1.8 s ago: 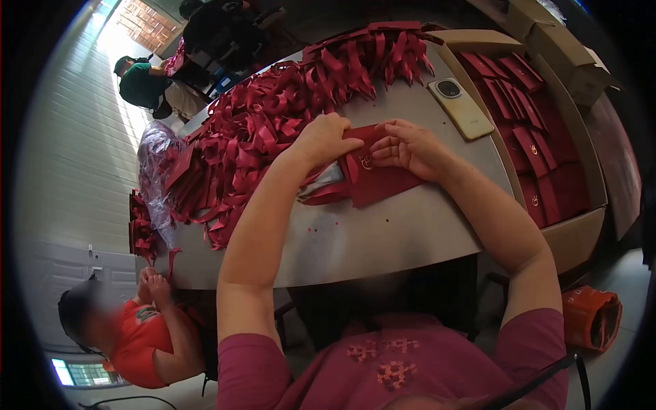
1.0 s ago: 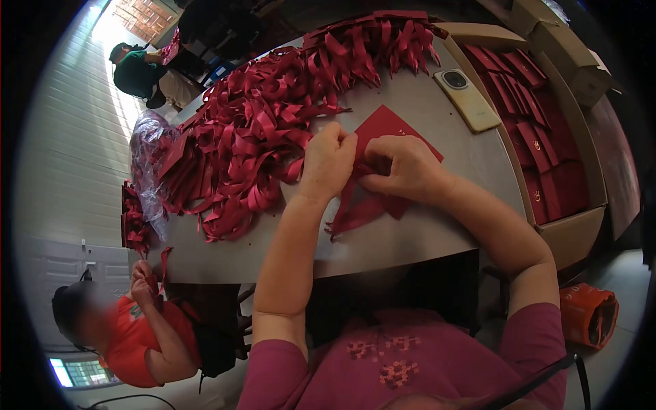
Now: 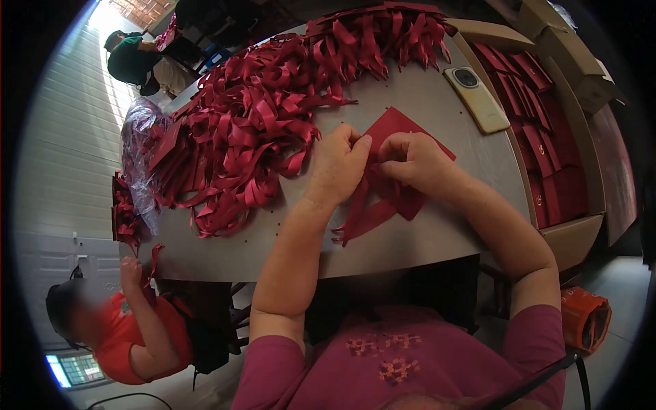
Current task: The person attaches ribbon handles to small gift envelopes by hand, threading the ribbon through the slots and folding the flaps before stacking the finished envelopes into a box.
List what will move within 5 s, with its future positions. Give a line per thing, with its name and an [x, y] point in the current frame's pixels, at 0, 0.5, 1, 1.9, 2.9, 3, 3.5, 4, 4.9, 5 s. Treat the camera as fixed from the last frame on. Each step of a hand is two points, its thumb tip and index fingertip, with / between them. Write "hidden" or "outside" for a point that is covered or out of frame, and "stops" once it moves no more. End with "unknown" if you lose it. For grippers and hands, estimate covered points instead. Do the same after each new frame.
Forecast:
red gift envelope with ribbon handles: [403, 159] [406, 151] [394, 155] [398, 153] [395, 155] [395, 156] [395, 157] [394, 156] [391, 154] [384, 157]
left hand: [366, 140]/[358, 148] [368, 144]/[361, 148] [368, 147]/[367, 137] [358, 200]/[359, 194] [342, 207]/[344, 205] [341, 210]/[343, 208] [306, 198]/[310, 199] [356, 214]/[347, 199] [368, 138]/[352, 136] [370, 140]/[360, 142]
right hand: [385, 168]/[387, 167] [385, 177]/[385, 170] [384, 155]/[381, 147] [375, 170]/[382, 151] [371, 171]/[381, 150] [370, 165]/[379, 146] [372, 164]/[379, 147] [372, 165]/[378, 151] [367, 170]/[368, 159] [372, 174]/[374, 158]

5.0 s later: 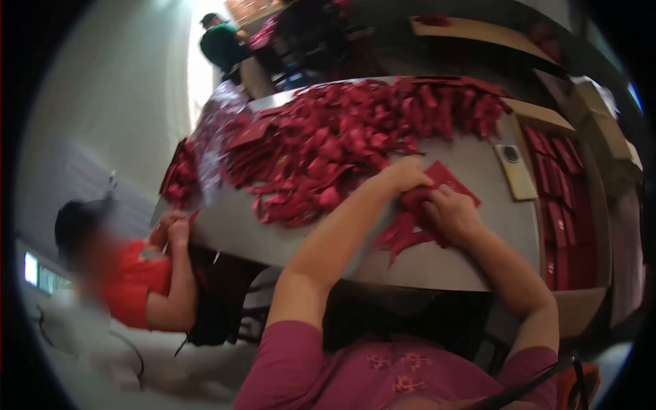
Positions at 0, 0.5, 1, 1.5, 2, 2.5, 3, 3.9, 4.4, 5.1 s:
red gift envelope with ribbon handles: [439, 200] [432, 168] [477, 45] [447, 80] hidden hidden hidden hidden hidden hidden
red gift envelope with gold logo: hidden hidden hidden hidden hidden [565, 221] [481, 179] [427, 203] [438, 206] [436, 235]
left hand: [431, 184]/[422, 185] [405, 150]/[409, 158] [421, 174]/[417, 181] [428, 181]/[425, 186] [429, 180]/[424, 185] [425, 184]/[420, 187] [417, 164]/[427, 184] [417, 182]/[403, 170] [415, 187]/[407, 176] [419, 181]/[418, 172]
right hand: [427, 209]/[432, 198] [448, 198]/[445, 177] [490, 62]/[486, 51] [464, 74]/[471, 70] [573, 170]/[575, 167] [570, 241]/[571, 240] [494, 207]/[498, 202] [428, 197]/[440, 169] [427, 177]/[432, 165] [336, 178]/[333, 178]

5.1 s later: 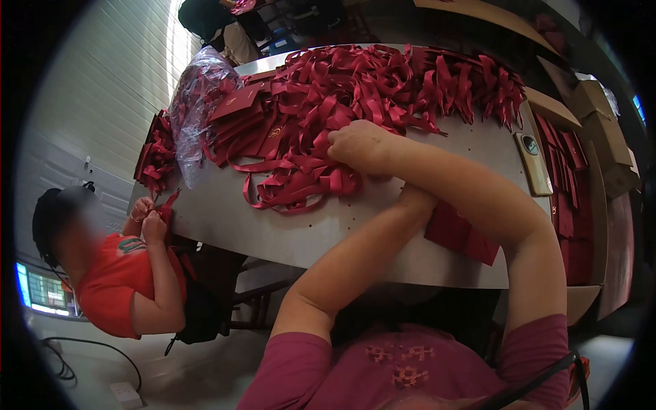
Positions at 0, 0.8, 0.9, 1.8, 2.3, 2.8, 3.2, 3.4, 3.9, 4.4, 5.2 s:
red gift envelope with gold logo: [463, 230] [459, 215] [459, 215] [465, 205] [466, 200] [468, 191] [471, 191] [470, 191] [467, 193] [466, 194] [470, 207]
red satin ribbon: hidden [490, 130] [502, 156] [517, 190] [520, 196] stops
left hand: [449, 169]/[445, 157] [443, 174]/[442, 170] [442, 175]/[440, 172] [446, 164]/[448, 159] [442, 166]/[438, 159] [443, 161]/[440, 151] [452, 162]/[450, 149] [449, 168]/[449, 152] [457, 171]/[451, 155] [449, 173]/[449, 153] [459, 175]/[455, 150]
right hand: [350, 158]/[345, 158] [494, 134]/[499, 131] [492, 165]/[494, 161] [499, 148]/[496, 149] [465, 185]/[465, 185] [468, 179]/[468, 174] [468, 178]/[469, 173] [465, 180]/[467, 175] [462, 181]/[463, 176] [462, 181]/[462, 178] [469, 172]/[468, 167]

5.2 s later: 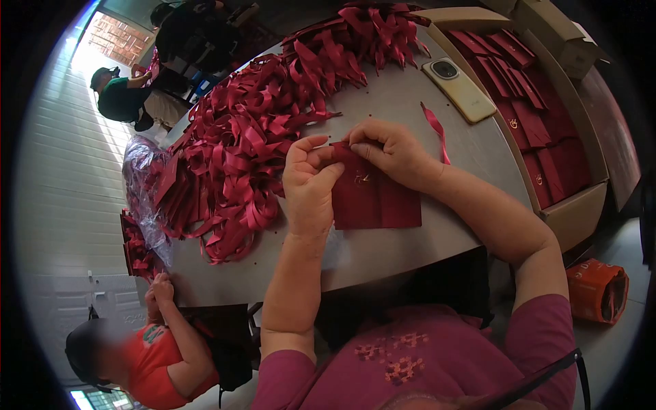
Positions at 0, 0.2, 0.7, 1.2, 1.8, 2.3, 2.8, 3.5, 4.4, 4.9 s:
red gift envelope with gold logo: [375, 187] [376, 186] [375, 192] [373, 185] [383, 190] [396, 188] [399, 193] [369, 184] [365, 182] [370, 178]
red satin ribbon: [441, 139] [443, 139] [443, 142] [440, 140] [443, 138] [444, 136] [439, 128] [389, 149] [385, 114] [375, 141]
left hand: [341, 163]/[325, 138] [344, 162]/[329, 142] [344, 156]/[331, 145] [332, 157]/[329, 149] [347, 161]/[348, 150] [348, 165]/[353, 150] [358, 170]/[358, 157] [311, 164]/[310, 158] [313, 157]/[310, 153] [331, 180]/[329, 180]
right hand: [360, 148]/[356, 144] [361, 149]/[356, 146] [358, 153]/[353, 149] [361, 155]/[359, 150] [367, 159]/[370, 156] [369, 155]/[373, 151] [373, 168]/[369, 154] [431, 149]/[422, 136] [437, 33]/[435, 28] [391, 112]/[384, 115]

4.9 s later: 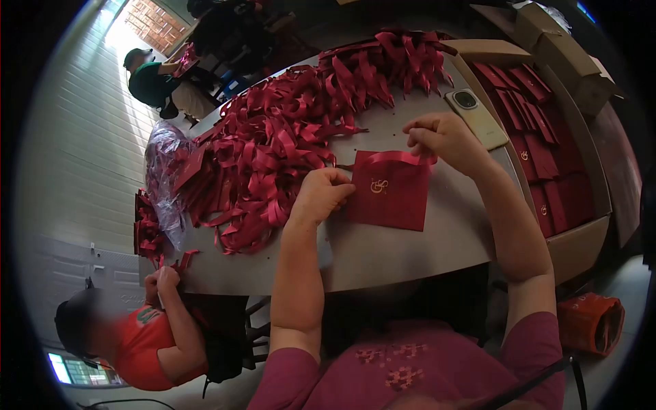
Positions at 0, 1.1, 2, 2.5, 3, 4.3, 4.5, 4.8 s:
red gift envelope with gold logo: [388, 191] [389, 169] [385, 162] [385, 164] [386, 163] [392, 166] [400, 163] [406, 160]
red satin ribbon: [398, 157] [388, 147] [388, 147] [391, 148] [395, 148] [399, 141] [407, 143] [412, 144]
left hand: [354, 188]/[351, 188] [358, 180]/[358, 173] [360, 176]/[356, 168] [368, 183]/[365, 173] [368, 180]/[362, 165] [364, 175]/[365, 170] [371, 177]/[374, 174] [379, 183]/[381, 178]
right hand: [415, 133]/[408, 135] [384, 178]/[382, 177] [384, 175]/[387, 174] [384, 178]/[386, 180] [385, 178]/[385, 178] [383, 178]/[385, 176] [381, 185]/[382, 178] [386, 185]/[386, 180]

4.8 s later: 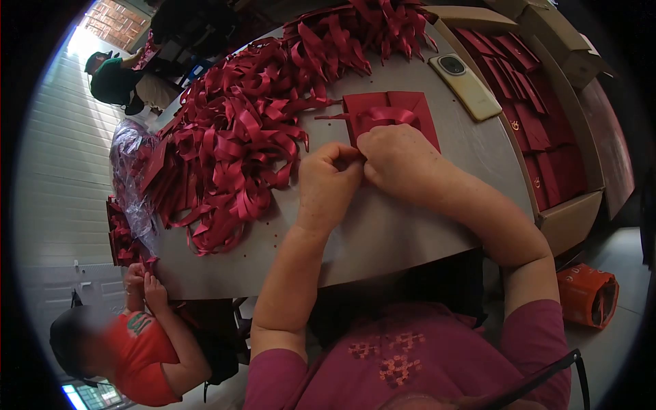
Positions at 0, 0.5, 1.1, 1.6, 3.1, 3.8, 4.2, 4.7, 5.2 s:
red gift envelope with gold logo: [392, 133] [390, 134] [377, 139] [386, 140] [374, 145] [374, 147] stops
red satin ribbon: [398, 115] [396, 113] [386, 150] [399, 139] [366, 129] [357, 124] [355, 127] [336, 159] [336, 154]
left hand: [362, 162]/[363, 156] [353, 156]/[358, 148] [353, 161]/[356, 155] [345, 163]/[344, 155] [313, 143]/[314, 139] [304, 153]/[301, 153] [297, 163]/[294, 160] [270, 185]/[266, 186] [261, 175]/[263, 155]
right hand: [370, 165]/[370, 158] [372, 157]/[372, 152] [370, 129]/[374, 125] [391, 124]/[398, 117] [380, 131]/[368, 105] [380, 120]/[375, 102] [377, 115]/[373, 104] [381, 96]/[374, 107] [383, 98]/[371, 111]

